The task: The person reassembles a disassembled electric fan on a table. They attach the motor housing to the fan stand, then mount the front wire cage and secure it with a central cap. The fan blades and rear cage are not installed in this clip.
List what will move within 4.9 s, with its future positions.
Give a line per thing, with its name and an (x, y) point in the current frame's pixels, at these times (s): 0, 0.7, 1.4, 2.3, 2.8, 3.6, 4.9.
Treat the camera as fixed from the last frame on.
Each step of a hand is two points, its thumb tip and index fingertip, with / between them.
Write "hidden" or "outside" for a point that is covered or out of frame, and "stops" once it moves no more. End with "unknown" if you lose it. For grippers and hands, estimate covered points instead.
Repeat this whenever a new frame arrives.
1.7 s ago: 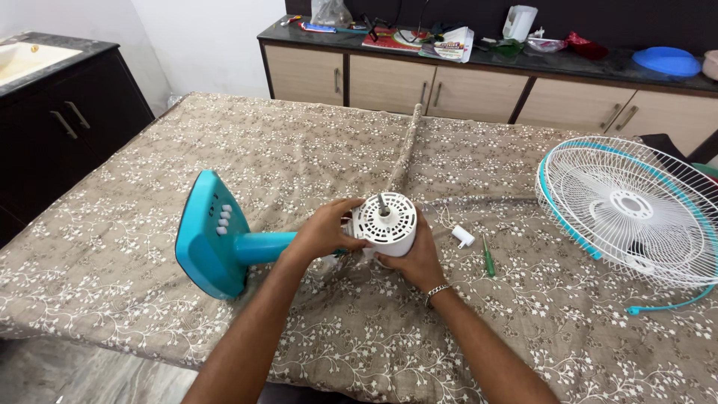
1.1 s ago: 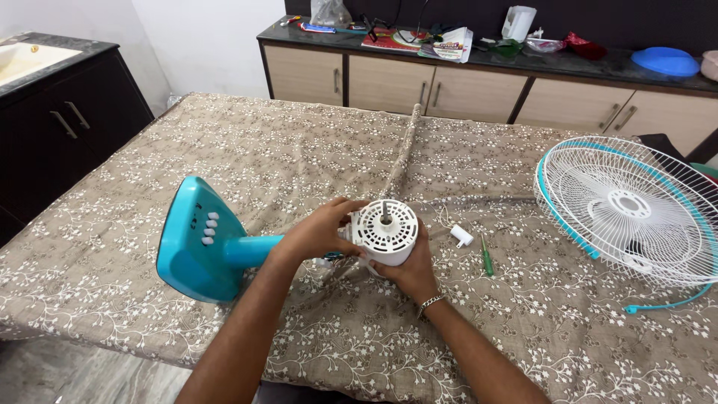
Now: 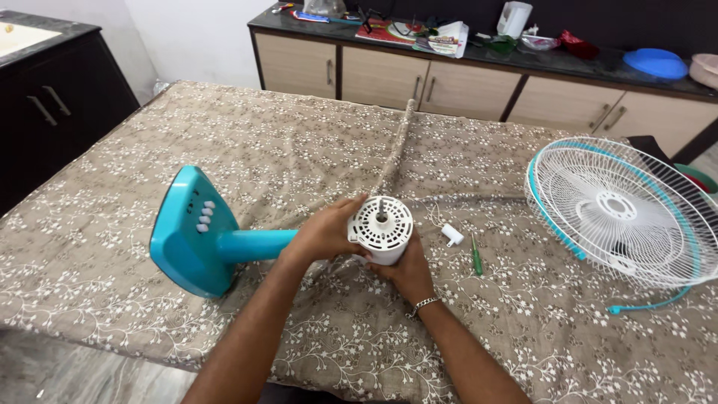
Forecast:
teal fan stand with white motor housing: (256, 244) (254, 247) (252, 247) (249, 248) (246, 247) (243, 250) (206, 242)
white wire fan cage: (616, 205) (616, 205) (612, 201) (503, 138) (431, 110) (366, 233) (368, 224)
left hand: (365, 260)/(364, 191) (369, 258)/(365, 194) (367, 256)/(363, 192) (365, 256)/(360, 193) (366, 252)/(357, 191) (336, 239)/(328, 211) (294, 250)/(281, 230)
right hand: (366, 267)/(399, 222) (495, 198)/(509, 199) (571, 231)/(580, 225) (498, 208)/(503, 202) (465, 210)/(470, 201) (468, 314)/(463, 307) (370, 205)/(375, 201)

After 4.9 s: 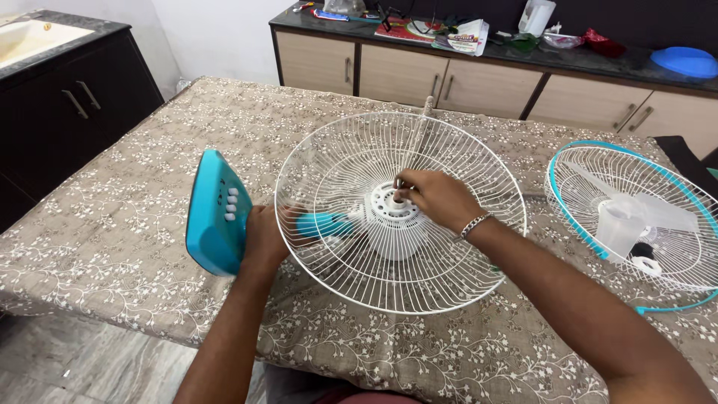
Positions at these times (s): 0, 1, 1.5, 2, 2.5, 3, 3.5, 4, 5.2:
teal fan stand with white motor housing: (233, 222) (244, 215) (247, 220) (249, 217) (251, 218) (242, 220) (244, 215) (267, 217) (269, 220)
left hand: (315, 236)/(303, 215) (286, 187)/(295, 178) (290, 194)/(295, 181) (292, 197)/(288, 167) (299, 208)/(307, 164) (296, 178)/(305, 176) (296, 177)/(293, 165) (397, 219)/(398, 191) (404, 198)/(401, 191)
right hand: (394, 194)/(398, 191) (397, 210)/(399, 202) (404, 213)/(403, 204) (402, 215)/(396, 210) (403, 220)/(398, 214) (402, 206)/(400, 196) (400, 197)/(398, 187) (401, 206)/(400, 197) (499, 183)/(497, 179)

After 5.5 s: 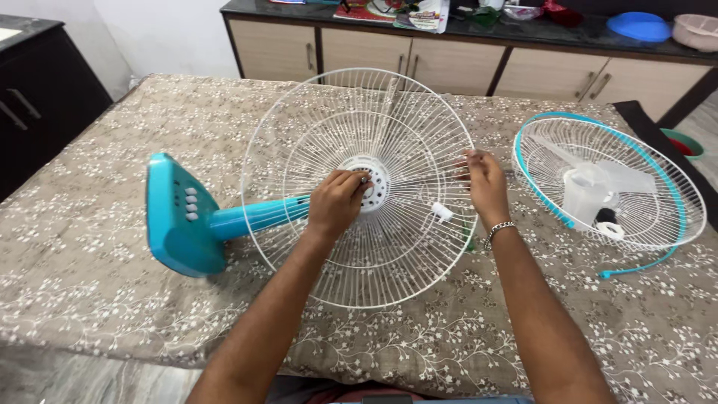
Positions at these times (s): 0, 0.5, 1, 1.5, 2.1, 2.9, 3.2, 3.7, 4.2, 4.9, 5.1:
white plastic locking ring nut: (610, 231) (610, 231) (590, 223) (605, 220) (390, 149) (352, 190) stops
left hand: (368, 185)/(363, 178) (373, 187)/(370, 181) (370, 188)/(369, 181) (369, 189)/(368, 183) (368, 187)/(364, 181) (365, 196)/(363, 176) (374, 212)/(359, 179) (364, 202)/(357, 166) (371, 203)/(350, 172) (365, 200)/(364, 173) (367, 199)/(364, 172)
right hand: (473, 154)/(462, 154) (593, 190)/(616, 182) (576, 221)/(596, 218) (606, 198)/(632, 208) (433, 178)/(437, 157) (367, 191)/(369, 181) (366, 190)/(367, 182) (359, 179)/(362, 171) stops

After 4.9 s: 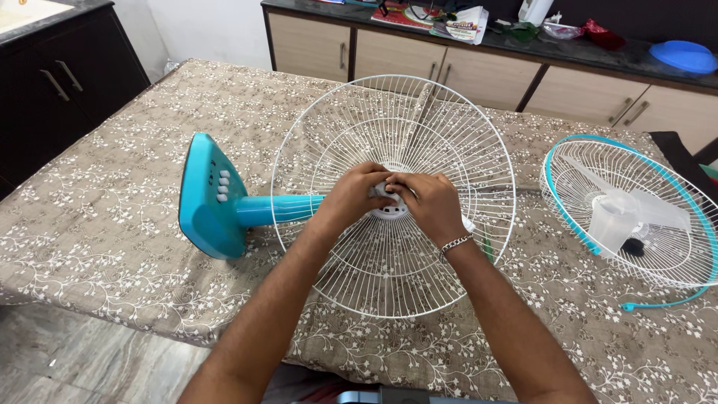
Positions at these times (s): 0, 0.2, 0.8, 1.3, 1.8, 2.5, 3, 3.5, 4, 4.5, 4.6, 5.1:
left hand: (393, 206)/(395, 179) (395, 205)/(394, 178) (391, 214)/(398, 169) (400, 212)/(378, 184) (396, 211)/(394, 171) (399, 207)/(395, 163) (401, 208)/(395, 177) (402, 208)/(387, 178) (399, 213)/(397, 161) (400, 217)/(392, 162) (402, 216)/(392, 163) (400, 209)/(396, 173)

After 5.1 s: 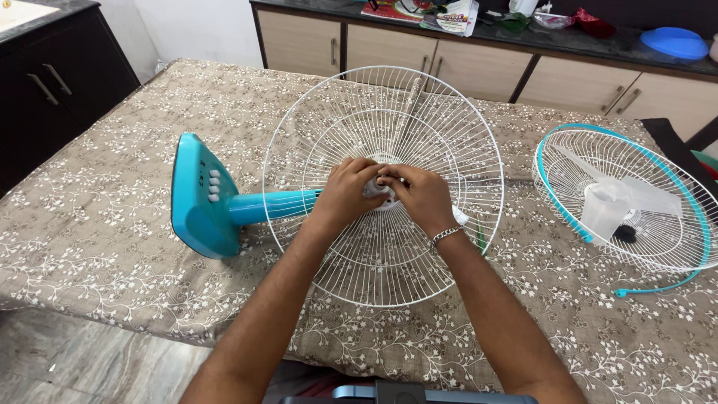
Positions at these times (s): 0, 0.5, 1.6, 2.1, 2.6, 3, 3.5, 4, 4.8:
left hand: (391, 202)/(386, 166) (390, 207)/(387, 170) (384, 197)/(372, 171) (389, 196)/(382, 167) (392, 203)/(369, 177) (391, 201)/(386, 166) stops

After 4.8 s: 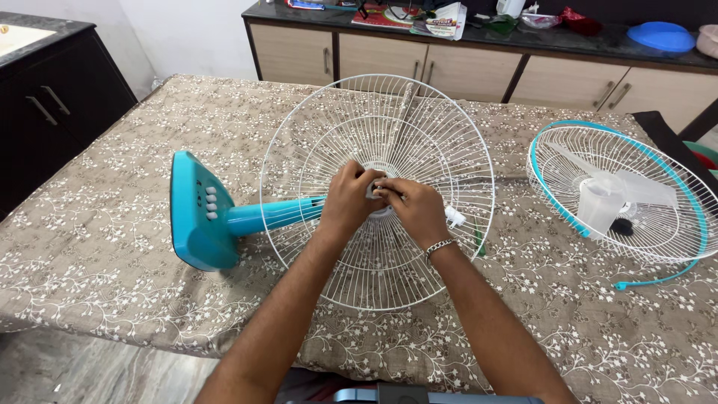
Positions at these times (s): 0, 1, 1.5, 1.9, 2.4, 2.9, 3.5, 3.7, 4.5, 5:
left hand: (388, 202)/(382, 177) (386, 208)/(382, 179) (377, 208)/(360, 182) (384, 213)/(380, 180) (379, 205)/(368, 174) (380, 209)/(363, 188) (384, 210)/(382, 167) (383, 208)/(379, 176) (386, 214)/(372, 160) (389, 208)/(372, 183)

